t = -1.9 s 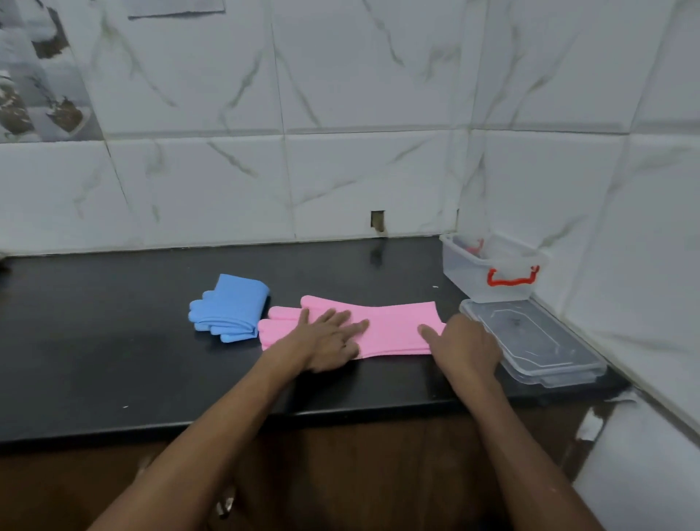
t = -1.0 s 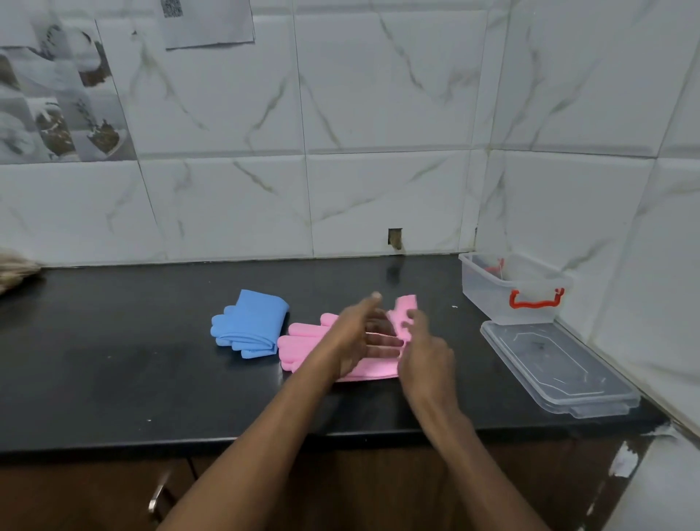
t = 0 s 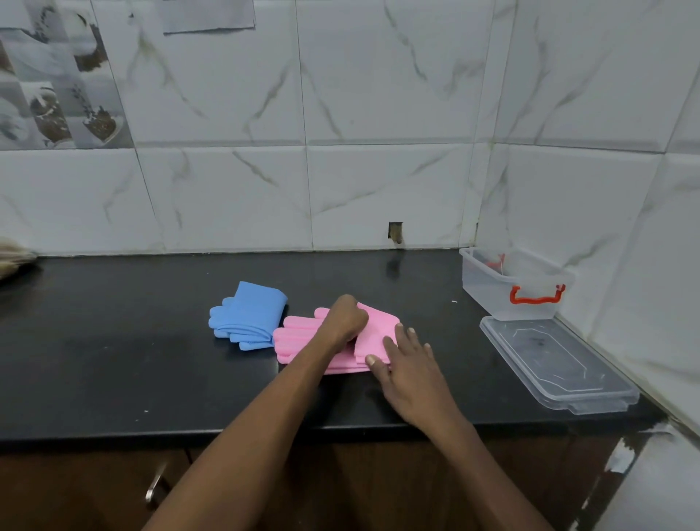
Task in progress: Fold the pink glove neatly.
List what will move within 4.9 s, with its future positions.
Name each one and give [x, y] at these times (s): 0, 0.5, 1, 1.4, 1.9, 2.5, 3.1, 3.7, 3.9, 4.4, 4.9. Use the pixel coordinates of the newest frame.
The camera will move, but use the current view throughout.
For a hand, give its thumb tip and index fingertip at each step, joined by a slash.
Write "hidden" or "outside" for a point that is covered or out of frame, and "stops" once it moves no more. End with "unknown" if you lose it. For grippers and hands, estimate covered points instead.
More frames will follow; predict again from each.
pink rubber gloves: [366, 339] [326, 331] [371, 342] [389, 346] [358, 351] [349, 333] [358, 346] [330, 305] [299, 299] [241, 297] [241, 298]
left hand: [352, 316]/[361, 318] [384, 334]/[382, 314] [372, 328]/[375, 307] [389, 332]/[396, 332] [343, 273]/[369, 321] [335, 315]/[341, 321] [332, 315]/[338, 303] [333, 295]/[332, 303] [304, 299]/[297, 298] [245, 293]/[223, 297] [223, 285]/[231, 252]
right hand: [371, 355]/[384, 334] [386, 349]/[407, 332] [406, 343]/[418, 346] [404, 335]/[432, 329] [392, 352]/[375, 312] [344, 372]/[335, 331] [374, 322]/[392, 339] [332, 303]/[348, 287] [299, 290]/[319, 282] [260, 295]/[262, 282] [240, 306]/[256, 287]

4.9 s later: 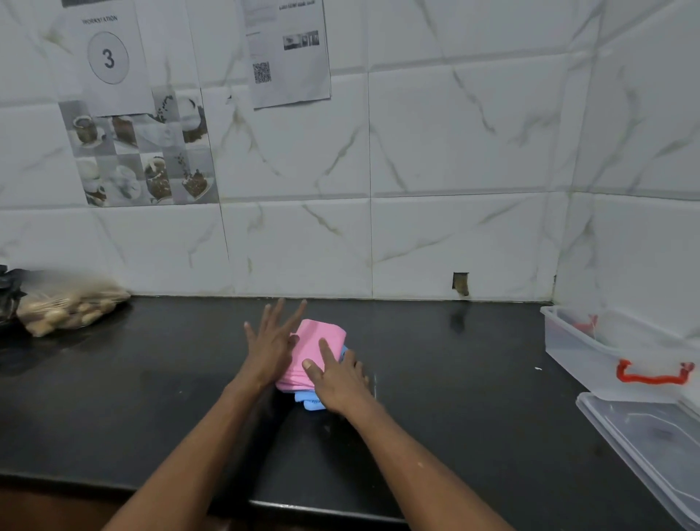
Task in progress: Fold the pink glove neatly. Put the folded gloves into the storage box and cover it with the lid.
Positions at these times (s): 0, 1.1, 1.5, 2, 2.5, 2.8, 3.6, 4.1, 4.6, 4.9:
pink rubber gloves: [310, 353] [325, 361] [315, 356] [315, 356] [315, 356] [315, 356] [300, 356] [311, 347] [330, 299] [407, 292]
clear storage box with red handles: [620, 355] [620, 355] [600, 353] [598, 343] [515, 337] [460, 364] [456, 380] stops
left hand: [291, 335]/[300, 303] [332, 334]/[323, 308] [451, 354]/[449, 345] [551, 299]/[539, 322] [448, 294]/[440, 302] [397, 320]/[387, 338] [364, 376]/[329, 358] [310, 367]/[314, 359] [296, 310]/[307, 285] [364, 318]/[377, 289]
right hand: [307, 360]/[322, 339] [443, 362]/[451, 355] [651, 330]/[662, 351] [640, 327]/[634, 349] [575, 317]/[582, 303] [506, 333]/[506, 340] [517, 323]/[535, 322] [489, 327]/[491, 316] [401, 297]/[385, 340] [410, 253]/[390, 274]

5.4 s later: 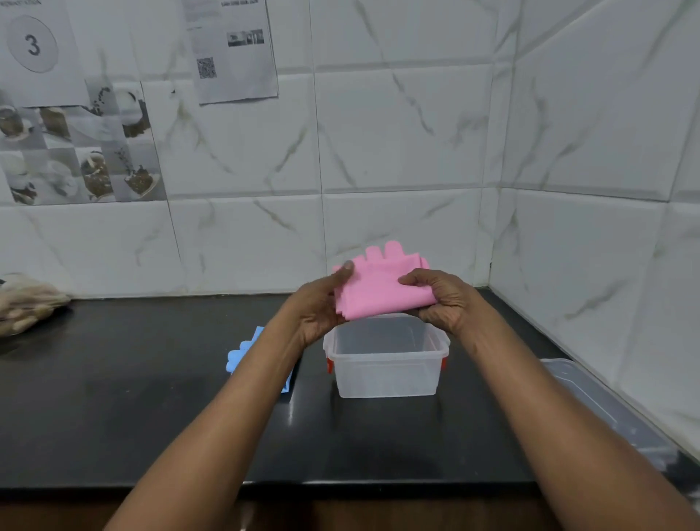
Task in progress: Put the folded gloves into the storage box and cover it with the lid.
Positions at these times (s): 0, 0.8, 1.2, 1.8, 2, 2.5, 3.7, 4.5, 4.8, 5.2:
pink rubber gloves: [383, 287] [385, 351] [388, 349] [385, 361] [385, 362] [386, 363] [385, 371] stops
blue rubber gloves: [247, 353] [247, 353] [247, 353] [247, 353] [247, 353] [247, 353] [253, 346] [362, 287] [390, 306] [388, 331]
left hand: [351, 265]/[361, 282] [365, 344]/[357, 331] [369, 324]/[365, 319] [361, 349]/[371, 349] [371, 355]/[374, 349] [365, 338]/[368, 336] [248, 361]/[214, 356] [357, 279]/[351, 277] [371, 296]/[367, 300] [360, 330]/[360, 330]
right hand: [397, 288]/[398, 274] [403, 341]/[399, 347] [406, 346]/[406, 348] [402, 357]/[393, 349] [395, 356]/[394, 342] [385, 364]/[388, 357] [270, 358]/[275, 339] [376, 278]/[379, 283] [401, 305]/[406, 300] [398, 329]/[414, 329]

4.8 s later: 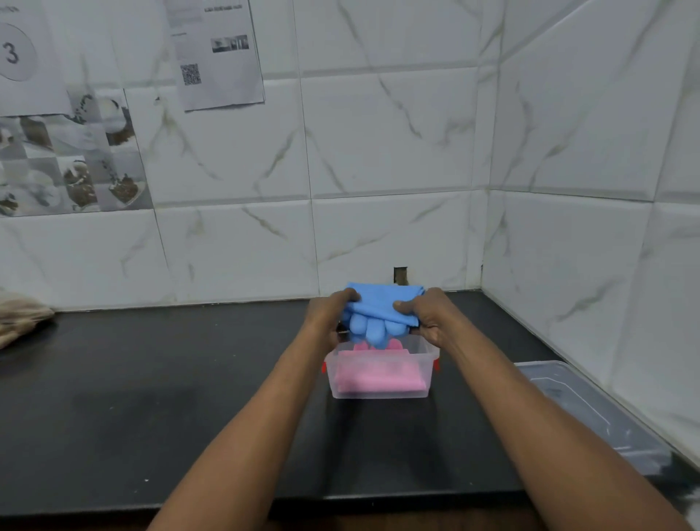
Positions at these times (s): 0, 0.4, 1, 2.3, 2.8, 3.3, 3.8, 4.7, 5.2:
blue rubber gloves: [381, 311] [379, 337] [375, 349] [374, 355] stops
clear plastic lid: [591, 411] [591, 411] [591, 411] [591, 411] [576, 420] [567, 410] [519, 337] [375, 332] [375, 337]
left hand: [362, 301]/[358, 305] [351, 336]/[351, 336] [355, 330]/[358, 322] [349, 348]/[356, 327] [478, 343]/[491, 337] [508, 360]/[508, 359] [461, 297]/[463, 295] [328, 325]/[319, 324] [322, 331]/[320, 332]
right hand: [393, 310]/[397, 304] [390, 333]/[405, 334] [388, 338]/[399, 319] [393, 341]/[393, 325] [539, 383]/[577, 381] [622, 416]/[626, 414] [569, 354]/[591, 382] [433, 328]/[433, 328] [429, 337]/[426, 339]

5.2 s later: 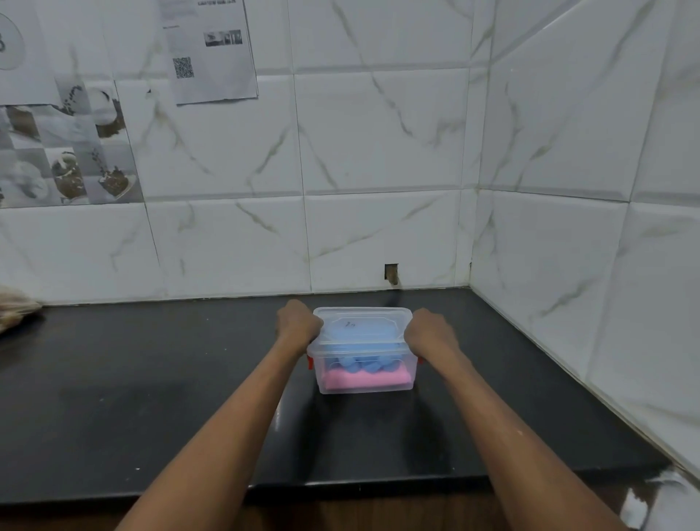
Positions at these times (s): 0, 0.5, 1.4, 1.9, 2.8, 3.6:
left hand: [313, 325]/[310, 325] [321, 333]/[309, 328] [390, 343]/[373, 309] [394, 345]/[369, 307] [389, 335]/[368, 312] [317, 323]/[303, 339]
right hand: [416, 331]/[414, 333] [412, 329]/[412, 316] [408, 315]/[411, 316] [409, 321]/[419, 330] [390, 323]/[384, 297] [387, 321]/[376, 316]

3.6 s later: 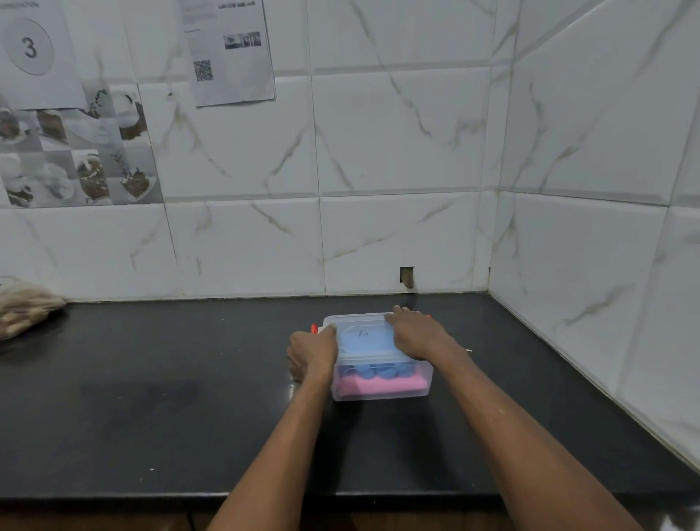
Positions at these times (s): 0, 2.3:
clear storage box with red handles: [380, 371] [367, 304]
clear plastic lid: [372, 337] [366, 286]
left hand: [331, 327]/[317, 342] [341, 306]/[340, 286]
right hand: [403, 326]/[391, 320] [394, 297]/[391, 287]

